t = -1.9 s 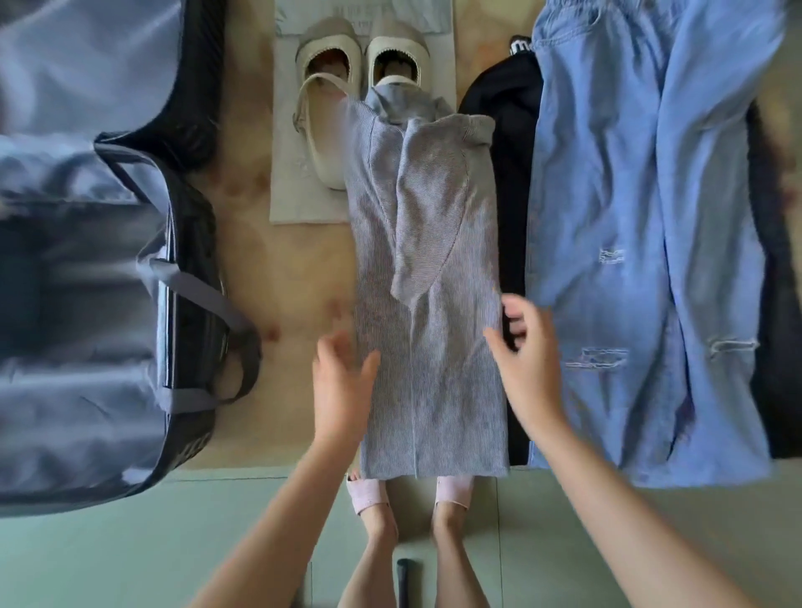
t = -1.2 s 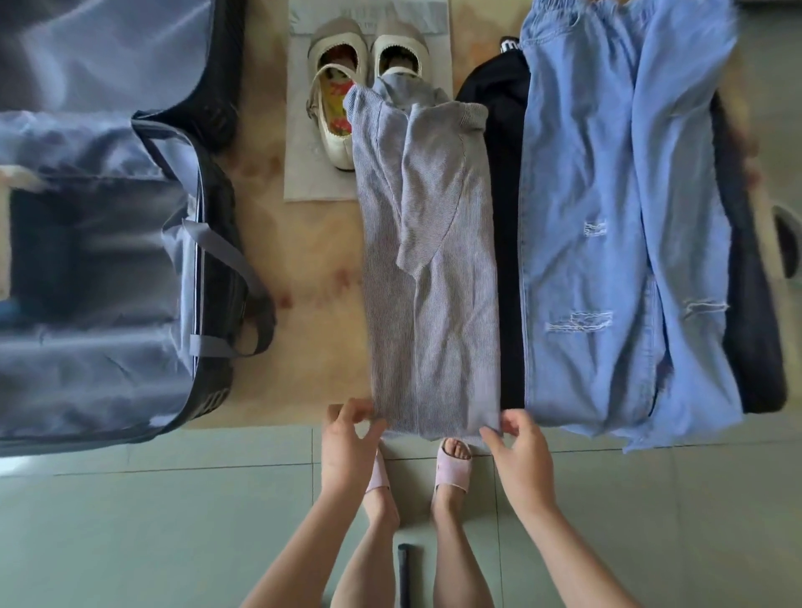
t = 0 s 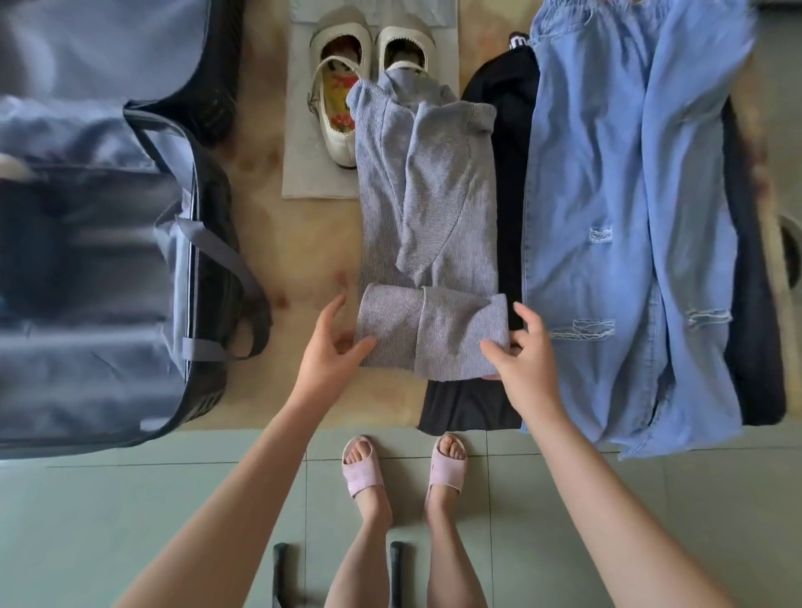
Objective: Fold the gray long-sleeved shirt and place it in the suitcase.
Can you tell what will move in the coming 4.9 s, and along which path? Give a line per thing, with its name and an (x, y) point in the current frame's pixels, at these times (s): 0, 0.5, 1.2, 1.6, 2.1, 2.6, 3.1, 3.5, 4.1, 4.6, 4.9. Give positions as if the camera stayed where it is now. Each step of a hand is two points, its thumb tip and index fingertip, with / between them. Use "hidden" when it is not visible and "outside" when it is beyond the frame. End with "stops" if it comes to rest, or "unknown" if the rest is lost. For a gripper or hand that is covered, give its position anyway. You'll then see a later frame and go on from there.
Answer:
gray long-sleeved shirt: (427, 238) (431, 220) (434, 220) (432, 230) stops
left hand: (374, 334)/(342, 291) (363, 271)/(326, 231) (388, 294)/(355, 268) (377, 354)/(365, 337) (377, 381)/(371, 377) (435, 303)/(426, 265) (424, 309)/(425, 294) (421, 290)/(400, 275) (427, 296)/(427, 285) (385, 348)/(351, 319) (378, 355)/(359, 347)
right hand: (482, 340)/(512, 303) (503, 251)/(526, 220) (491, 295)/(514, 280) (501, 331)/(504, 320) (496, 359)/(504, 360) (447, 254)/(450, 258) (425, 277)/(429, 269) (436, 252)/(420, 253) (467, 294)/(477, 285) (487, 346)/(506, 343) (495, 360)/(502, 367)

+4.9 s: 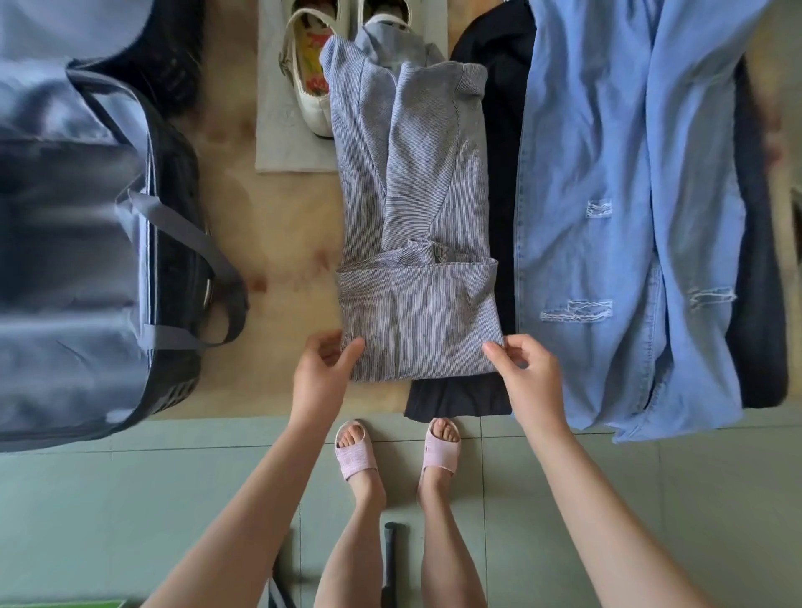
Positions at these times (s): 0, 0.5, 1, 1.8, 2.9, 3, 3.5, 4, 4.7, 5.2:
gray long-sleeved shirt: (415, 211) (417, 230) (418, 234) (416, 225) (419, 242) (418, 239) (421, 247) (417, 247) (422, 268) (416, 231)
left hand: (360, 340)/(341, 332) (353, 381)/(337, 354) (354, 411)/(363, 375) (338, 270)/(338, 270) (370, 322)/(365, 330) (355, 319)/(360, 330) (345, 324)/(336, 302) (395, 365)/(389, 309) (354, 332)/(352, 297) (370, 224)/(333, 217)
right hand: (484, 344)/(492, 351) (494, 365)/(505, 361) (489, 395)/(477, 363) (510, 264)/(508, 267) (489, 287)/(501, 298) (486, 281)/(500, 288) (500, 307)/(508, 299) (471, 335)/(483, 281) (509, 313)/(514, 297) (474, 206)/(496, 194)

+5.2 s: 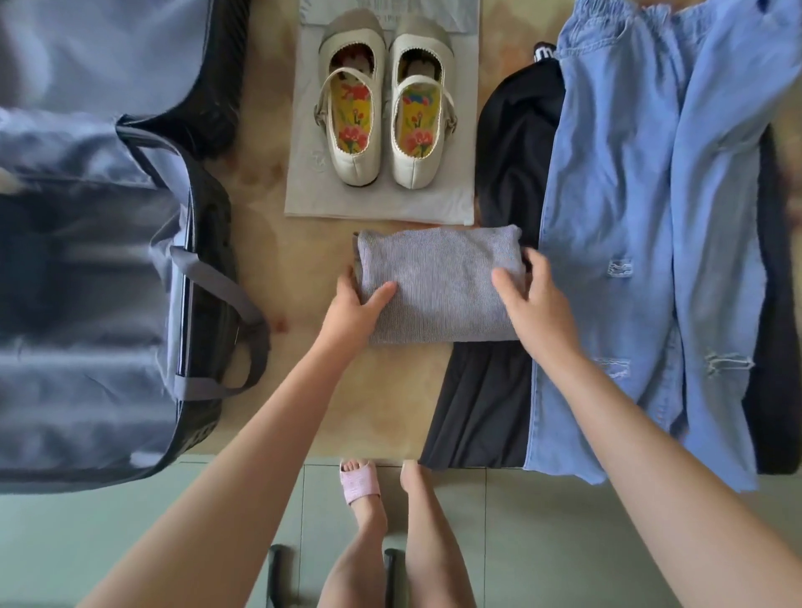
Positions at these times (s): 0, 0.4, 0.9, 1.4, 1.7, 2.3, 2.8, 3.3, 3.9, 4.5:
gray long-sleeved shirt: (440, 285) (445, 289) (439, 290) (428, 305) (416, 316) (100, 279) outside outside outside outside
left hand: (395, 279)/(358, 265) (405, 281)/(396, 224) (404, 302)/(377, 259) (384, 313)/(366, 258) (358, 319)/(348, 256) outside outside outside outside outside
right hand: (499, 266)/(519, 252) (481, 285)/(509, 228) (504, 297)/(530, 253) (480, 331)/(508, 252) (461, 354)/(461, 293) (112, 347)/(92, 242) outside outside outside outside

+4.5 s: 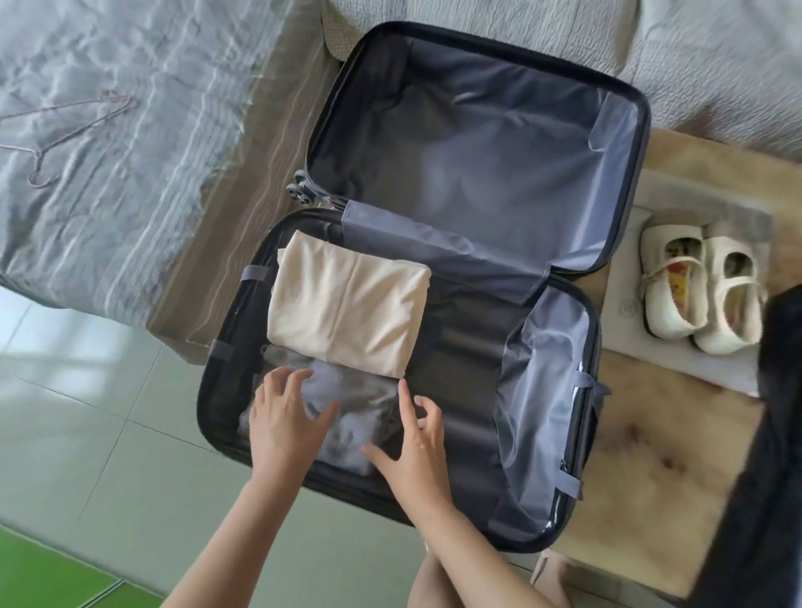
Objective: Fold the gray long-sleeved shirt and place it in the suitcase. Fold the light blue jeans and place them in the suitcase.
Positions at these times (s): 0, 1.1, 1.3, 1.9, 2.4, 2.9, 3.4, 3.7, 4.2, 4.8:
gray long-sleeved shirt: (341, 411) (296, 404) stops
light blue ripped jeans: outside outside outside outside outside outside outside outside outside (772, 467)
left hand: (335, 404)/(305, 373) (776, 422)/(758, 390) (799, 439)/(774, 407) outside/(792, 431) outside outside/(792, 517) outside/(772, 422) outside outside (687, 451)/(694, 368)
right hand: (360, 443)/(407, 375) outside outside outside outside outside outside outside outside outside

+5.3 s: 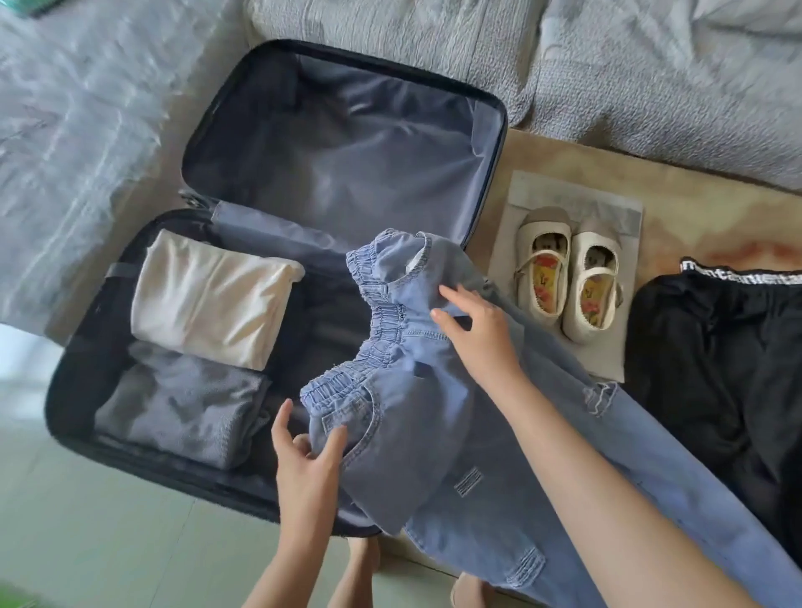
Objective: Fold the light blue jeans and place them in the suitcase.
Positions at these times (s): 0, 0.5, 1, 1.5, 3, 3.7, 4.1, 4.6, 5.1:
light blue ripped jeans: (508, 432) (469, 412) (467, 408) (501, 421) (514, 416) (517, 418) (523, 419) (519, 411) (503, 401)
left hand: (352, 420)/(295, 393) (304, 412)/(294, 397) (316, 422)/(299, 383) (472, 342)/(497, 321) (522, 298)/(514, 290) (522, 298)/(509, 290) (521, 299)/(509, 292) (529, 282)/(516, 278) (523, 286)/(530, 262)
right hand: (432, 314)/(437, 288) (420, 234)/(415, 223) (423, 270)/(441, 238) (608, 392)/(616, 373) (626, 474)/(617, 467) (636, 496)/(632, 471) (640, 514)/(640, 495) (757, 440)/(749, 435) (698, 385)/(717, 363)

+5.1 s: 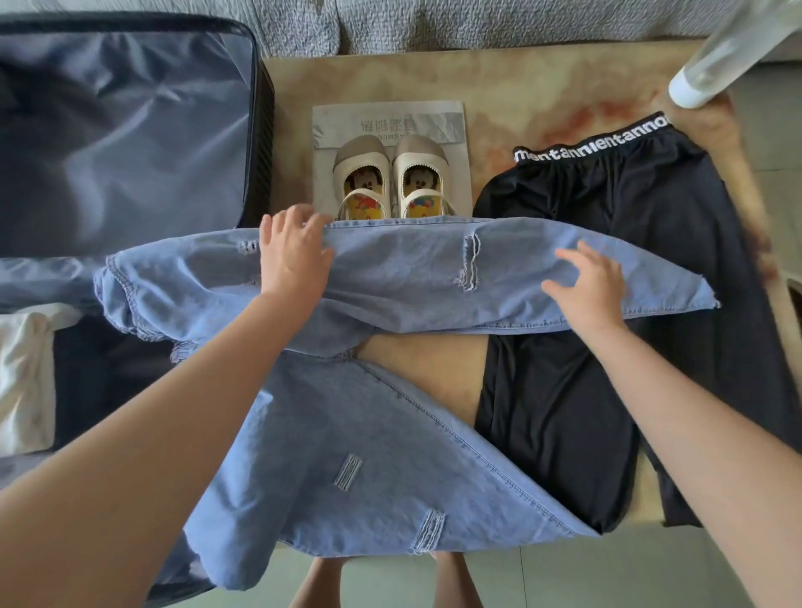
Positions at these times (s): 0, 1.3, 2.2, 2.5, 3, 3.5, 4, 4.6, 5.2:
light blue ripped jeans: (351, 374) (415, 385) (430, 381) (434, 376) (423, 371) (432, 359) (420, 362) (425, 362) (429, 359)
left hand: (323, 243)/(323, 212) (429, 356)/(427, 336) (511, 434)/(516, 381) (508, 447)/(512, 383) (509, 365)/(515, 313) (540, 351)/(539, 302) (494, 343)/(507, 309) (508, 319)/(504, 272) (492, 297)/(498, 254)
right hand: (546, 282)/(560, 252) (578, 383)/(594, 360) (737, 383)/(738, 384) (681, 379)/(689, 355) (690, 285)/(690, 310) (731, 293)/(736, 280) (691, 267)/(698, 289) (645, 243)/(661, 214) (581, 258)/(603, 232)

